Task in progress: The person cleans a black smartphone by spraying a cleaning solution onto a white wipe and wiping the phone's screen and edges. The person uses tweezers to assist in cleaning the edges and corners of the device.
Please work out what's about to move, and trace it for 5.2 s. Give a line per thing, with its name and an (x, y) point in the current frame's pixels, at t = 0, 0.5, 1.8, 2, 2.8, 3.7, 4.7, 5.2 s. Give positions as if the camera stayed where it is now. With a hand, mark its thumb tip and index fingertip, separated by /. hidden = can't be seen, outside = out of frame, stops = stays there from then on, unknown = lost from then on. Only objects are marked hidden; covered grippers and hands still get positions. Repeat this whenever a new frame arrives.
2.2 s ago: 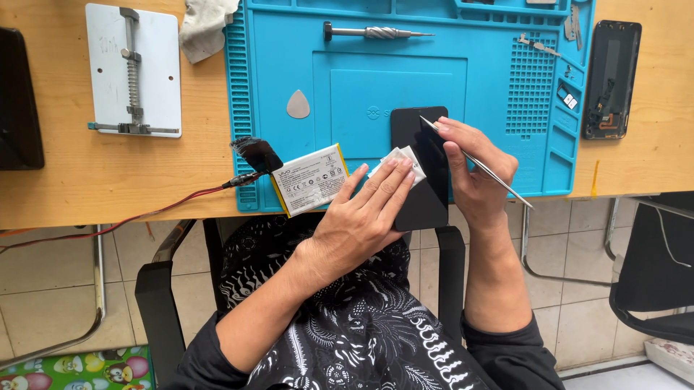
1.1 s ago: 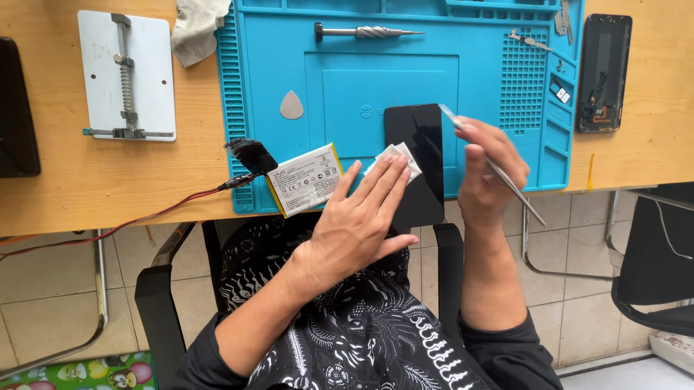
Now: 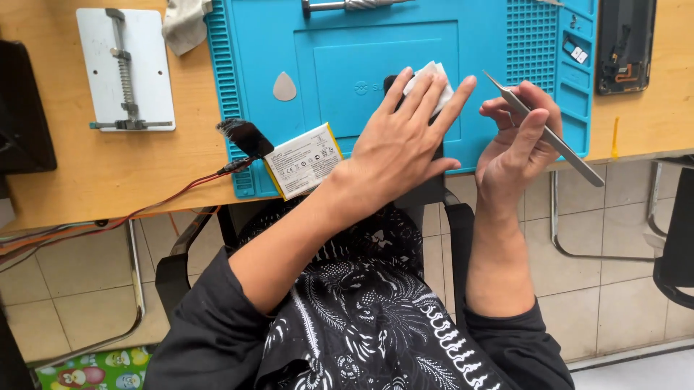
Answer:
folded white wipe: (429, 87) (426, 86) (393, 80) (390, 119) (387, 79) (401, 177) (420, 95) (428, 83)
metal tweezers: (543, 129) (546, 130) (545, 129) (528, 126) (520, 142) (459, 201) (467, 191) (466, 191)
left hand: (457, 173)/(470, 86) (453, 175)/(464, 89) (430, 174)/(408, 90) (426, 212)/(403, 121) (428, 170)/(400, 83) (396, 262)/(418, 176) (415, 214)/(439, 114) (427, 198)/(445, 96)
right hand: (544, 115)/(522, 89) (549, 114)/(524, 89) (551, 120)/(520, 92) (526, 110)/(507, 88) (532, 135)/(518, 98) (410, 208)/(449, 200) (412, 201)/(456, 192) (413, 201)/(456, 193)

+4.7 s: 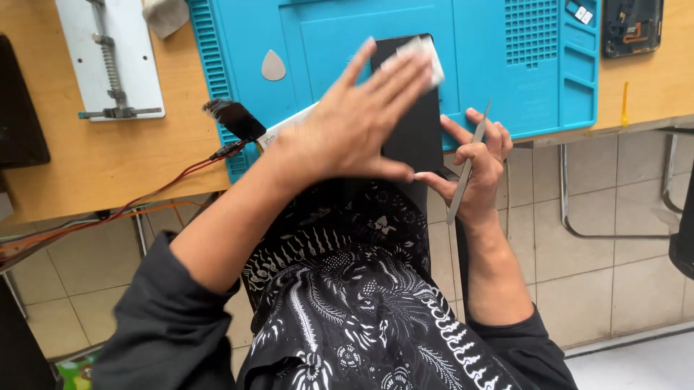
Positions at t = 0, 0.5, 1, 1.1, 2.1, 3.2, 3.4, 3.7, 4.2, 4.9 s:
black smartphone: (410, 110) (411, 111) (406, 104) (406, 105) (410, 109) (419, 91) (417, 88) (413, 87) (401, 91) (401, 91)
folded white wipe: (416, 63) (424, 49) (387, 130) (388, 145) (417, 58) (366, 13) stops
metal tweezers: (470, 163) (468, 162) (469, 161) (469, 160) (467, 164) (480, 154) (476, 153) (469, 152) (496, 157) (493, 93)
left hand: (416, 188)/(436, 81) (428, 172)/(442, 61) (395, 237)/(399, 139) (390, 245)/(402, 151) (424, 173)/(434, 62) (354, 228)/(346, 188) (344, 226)/(340, 192) (355, 224)/(354, 196) (369, 223)/(371, 203) (360, 238)/(361, 223)
right hand: (414, 177)/(459, 165) (414, 176)/(459, 165) (415, 175)/(456, 163) (417, 173)/(457, 163) (418, 173)/(457, 165) (394, 156)/(464, 152) (392, 155)/(462, 149) (389, 155)/(456, 149) (467, 163)/(475, 141) (395, 3)/outside

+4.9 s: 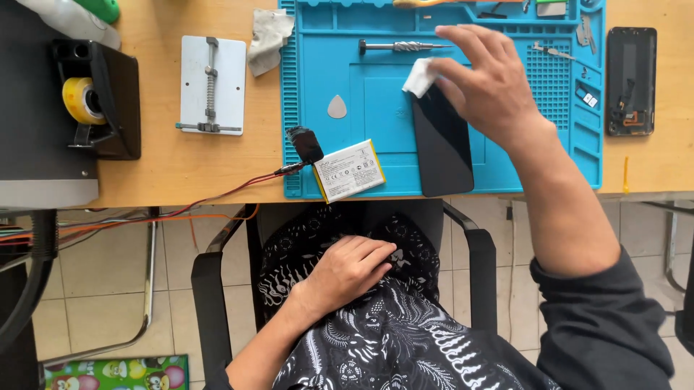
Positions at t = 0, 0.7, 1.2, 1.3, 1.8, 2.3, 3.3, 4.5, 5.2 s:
black smartphone: (442, 141) (442, 141) (442, 141) (442, 141) (448, 138) (417, 115) (417, 115) (417, 115) (450, 132)
folded white wipe: (421, 77) (379, 265) (350, 274) (347, 269) (336, 242) (361, 244) (444, 113) (452, 83) (489, 131)
metal tweezers: (520, 153) (519, 96) stops
left hand: (388, 262)/(392, 248) (393, 268)/(396, 240) (352, 273)/(352, 275) (348, 265)/(348, 268) (335, 238)/(337, 237) (361, 242)/(361, 241) (403, 179)/(404, 154) (434, 200)/(420, 122) (426, 185)/(425, 113)
right hand: (444, 72)/(441, 63) (386, 263)/(388, 268) (419, 203)/(475, 174) (415, 189)/(475, 164) (421, 180)/(497, 152) (402, 213)/(435, 168) (433, 146)/(450, 99) (456, 95)/(450, 78) (490, 151)/(485, 134)

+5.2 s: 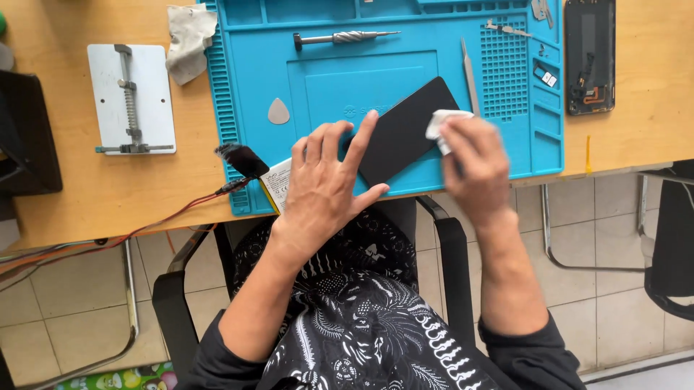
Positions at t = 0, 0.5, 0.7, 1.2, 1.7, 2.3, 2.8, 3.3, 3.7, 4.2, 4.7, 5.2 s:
folded white wipe: (446, 127) (425, 134) (388, 166) (400, 160) (402, 150) (401, 168) (408, 141) (440, 118) (457, 129) (527, 130) (376, 211) (357, 243)
left hand: (386, 187)/(373, 115) (387, 188)/(371, 121) (387, 188)/(372, 122) (387, 188)/(376, 123) (388, 187)/(375, 124) (389, 180)/(365, 120) (385, 181)/(368, 132) (382, 194)/(375, 144) (357, 263)/(359, 246) (340, 261)/(342, 251) (373, 230)/(379, 217) (367, 226)/(360, 228)
right hand: (448, 147)/(441, 131) (410, 183)/(413, 139) (386, 215)/(385, 171) (387, 206)/(390, 162) (384, 204)/(391, 157) (386, 220)/(393, 173) (396, 203)/(395, 151) (438, 141)/(432, 118) (474, 132)/(468, 126) (530, 129)/(552, 119) (429, 245)/(416, 175) (418, 177)/(414, 113)

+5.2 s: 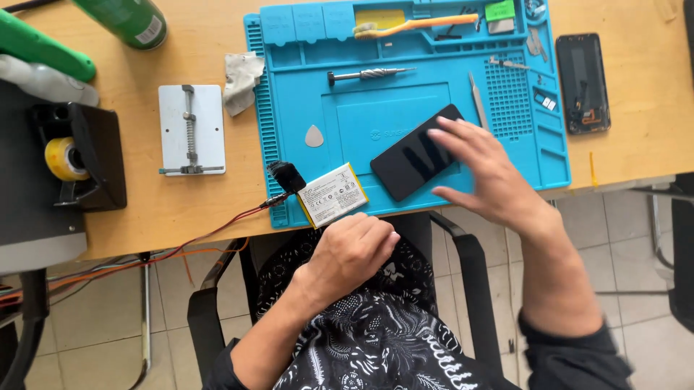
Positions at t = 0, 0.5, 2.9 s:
black smartphone: (421, 153) (402, 110) (379, 85)
folded white wipe: (384, 253) (369, 278) (241, 260)
left hand: (395, 233)/(388, 236) (377, 282)/(364, 281) (253, 255)/(242, 260)
right hand: (437, 190)/(432, 134) (409, 143)/(394, 82) unknown

